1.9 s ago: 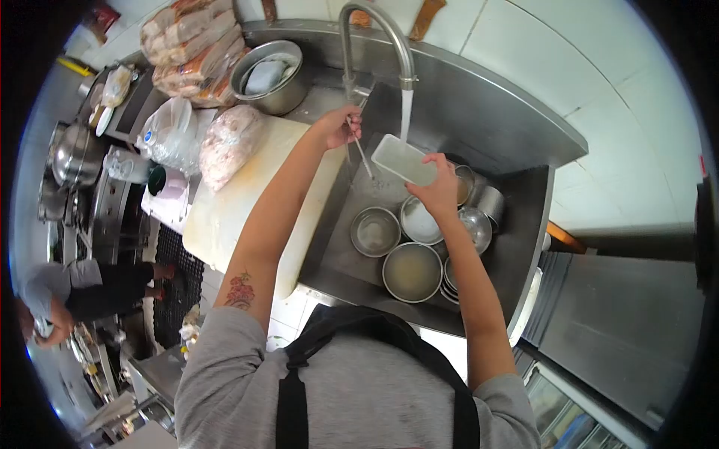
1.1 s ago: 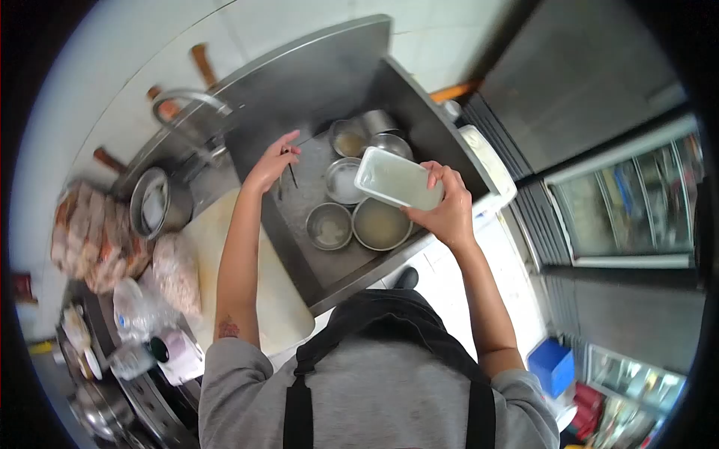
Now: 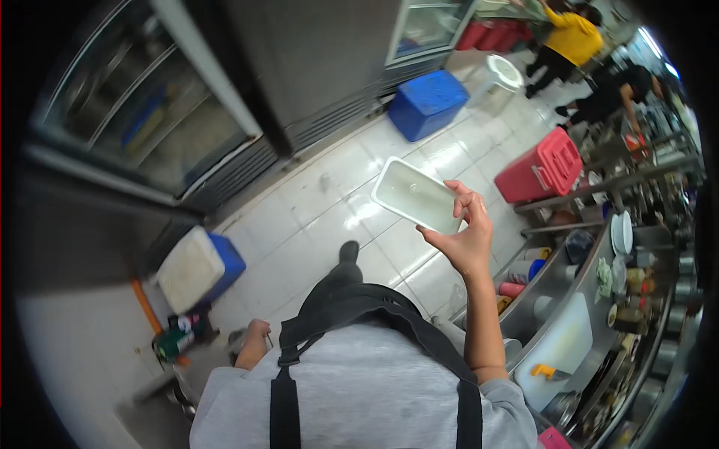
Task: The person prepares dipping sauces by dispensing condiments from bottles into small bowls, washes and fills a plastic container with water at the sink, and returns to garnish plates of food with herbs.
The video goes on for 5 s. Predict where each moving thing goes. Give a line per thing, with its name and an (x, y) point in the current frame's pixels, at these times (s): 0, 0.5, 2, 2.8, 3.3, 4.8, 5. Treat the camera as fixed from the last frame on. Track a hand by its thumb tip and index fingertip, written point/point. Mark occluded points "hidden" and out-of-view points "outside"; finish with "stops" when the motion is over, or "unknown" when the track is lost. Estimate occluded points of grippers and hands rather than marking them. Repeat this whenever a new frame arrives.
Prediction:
white rectangular plastic container: (418, 196) (556, 116) (596, 59) (598, 51) (592, 42) (573, 23) (573, 24)
small metal tongs: (268, 339) hidden hidden (545, 62) hidden hidden hidden
left hand: (268, 330)/(268, 327) (395, 103)/(398, 98) (502, 75)/(500, 75) (544, 60)/(543, 61) (533, 48)/(532, 49) (536, 41)/(535, 42) (538, 41)/(537, 41)
right hand: (426, 225)/(458, 214) (554, 132)/(575, 137) (596, 63)/(603, 67) (598, 55)/(604, 57) (592, 45)/(597, 47) (572, 25)/(576, 27) (572, 25)/(576, 27)

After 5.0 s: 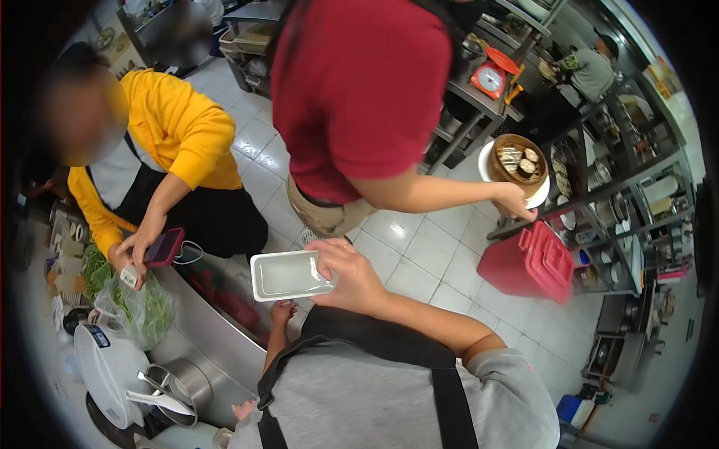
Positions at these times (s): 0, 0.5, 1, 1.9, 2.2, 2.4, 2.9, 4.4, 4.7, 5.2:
white rectangular plastic container: (291, 276) (316, 259) (302, 167) (247, 77) (208, 82) (185, 92) (137, 101) (99, 148) (97, 130) (108, 91)
small metal tongs: hidden hidden hidden (282, 209) (247, 148) (215, 150) (173, 160) (99, 205) (100, 194) (100, 194)
bunch of green leafy herbs: hidden hidden hidden hidden (94, 229) (94, 229) (94, 229) (94, 229) (94, 229) (105, 252)
left hand: (296, 301)/(290, 299) (300, 308)/(296, 302) (301, 315)/(298, 311) (284, 210)/(278, 208) (255, 147)/(248, 146) (226, 140)/(220, 140) (179, 147)/(175, 147) (103, 181)/(99, 179) (91, 203)/(82, 211) (100, 245)/(107, 251)
right hand: (318, 291)/(335, 274) (342, 277)/(361, 263) (320, 183)/(340, 167) (261, 79)/(270, 62) (223, 82)/(230, 64) (199, 90)/(204, 72) (146, 99)/(151, 83) (104, 146)/(105, 134) (102, 129)/(105, 117) (112, 92)/(116, 82)

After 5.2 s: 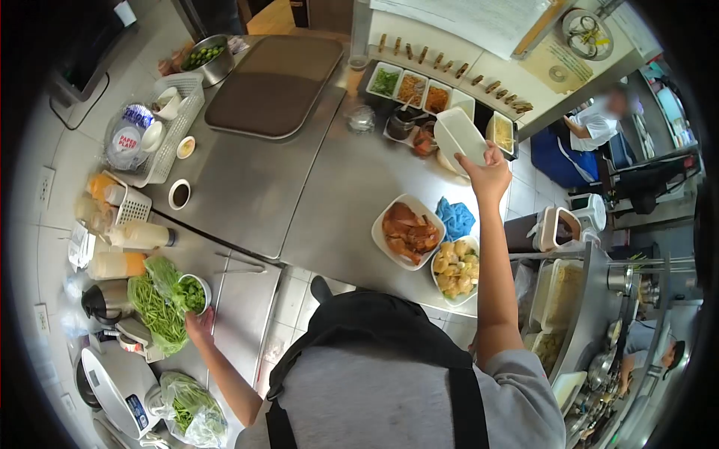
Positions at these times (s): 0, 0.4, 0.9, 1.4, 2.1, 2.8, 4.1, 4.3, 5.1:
white rectangular plastic container: (461, 139) (494, 124) (496, 115) (490, 114) (484, 116) stops
small round white bowl: (192, 294) (187, 292) (187, 241) (207, 203) (220, 172) (332, 91) (478, 109) (468, 108) (372, 142)
bunch of green leafy herbs: (190, 294) (183, 293) (184, 243) (204, 206) (216, 176) (326, 92) (501, 96) (509, 99) (480, 120)
left hand: (187, 308)/(192, 305) (180, 302)/(182, 299) (180, 254)/(179, 247) (198, 219)/(201, 209) (205, 185)/(209, 177) (311, 98)/(316, 88) (469, 112)/(471, 107) (458, 111)/(458, 105) (356, 146)/(351, 138)
right hand: (459, 157)/(486, 166) (493, 135)/(512, 148) (491, 121)/(506, 133) (484, 119)/(499, 131) (475, 119)/(488, 130) (486, 107)/(494, 111) (499, 99)/(504, 92) (503, 101)/(509, 96) (482, 126)/(483, 118)

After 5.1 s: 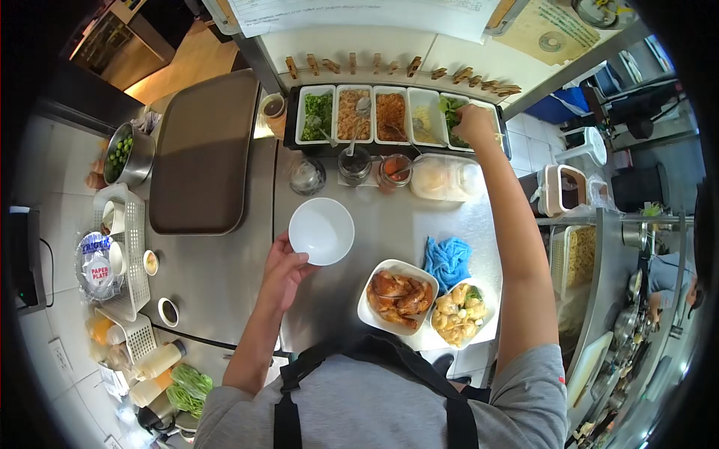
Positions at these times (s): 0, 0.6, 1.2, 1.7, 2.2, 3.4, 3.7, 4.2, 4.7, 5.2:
small metal tongs: hidden hidden hidden hidden (244, 377) (486, 130) hidden hidden hidden hidden
small round white bowl: (321, 231) (314, 236) (315, 238) (308, 245) (308, 245) (308, 245) (308, 245) (308, 245) (308, 245) (304, 313)
white square dish of roast chicken: (398, 297) (398, 297) (398, 297) (398, 297) (398, 297) (398, 297) (396, 295) (376, 304) (368, 308) (368, 308)
blue cloth: (447, 260) (447, 260) (447, 260) (447, 260) (447, 260) (447, 260) (447, 260) (399, 269) (401, 297) (404, 326)
left hand: (303, 254)/(297, 231) (296, 258)/(290, 237) (297, 256)/(295, 237) (257, 269)/(260, 255) (251, 376)/(240, 366) (345, 328)/(339, 314) (357, 317)/(352, 302) (343, 306)/(343, 292) (359, 280)/(352, 272) (299, 331)/(289, 314)
right hand: (457, 129)/(457, 115) (462, 122)/(463, 112) (460, 118)/(460, 114) (467, 117)/(468, 105) (518, 184)/(523, 163) (486, 136)/(499, 137) (475, 227)/(478, 216) (384, 257)/(387, 246) (412, 256)/(408, 242) (356, 322)/(343, 279)

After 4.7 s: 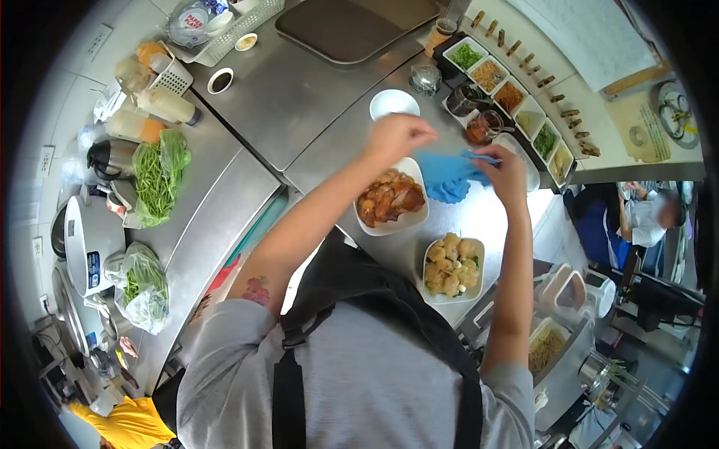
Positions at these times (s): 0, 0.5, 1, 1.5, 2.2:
small round white bowl: (394, 107) (365, 128) (202, 218) (166, 235) (75, 314)
blue cloth: (452, 174) (434, 201) hidden hidden hidden
left hand: (430, 139)/(426, 134) (346, 138)/(347, 125) (90, 279)/(85, 273) (95, 314)/(91, 309) (100, 343)/(96, 334)
right hand: (475, 161)/(478, 152) (415, 148)/(426, 123) (203, 202)/(208, 207) (166, 219)/(181, 215) (53, 215)/(64, 216)

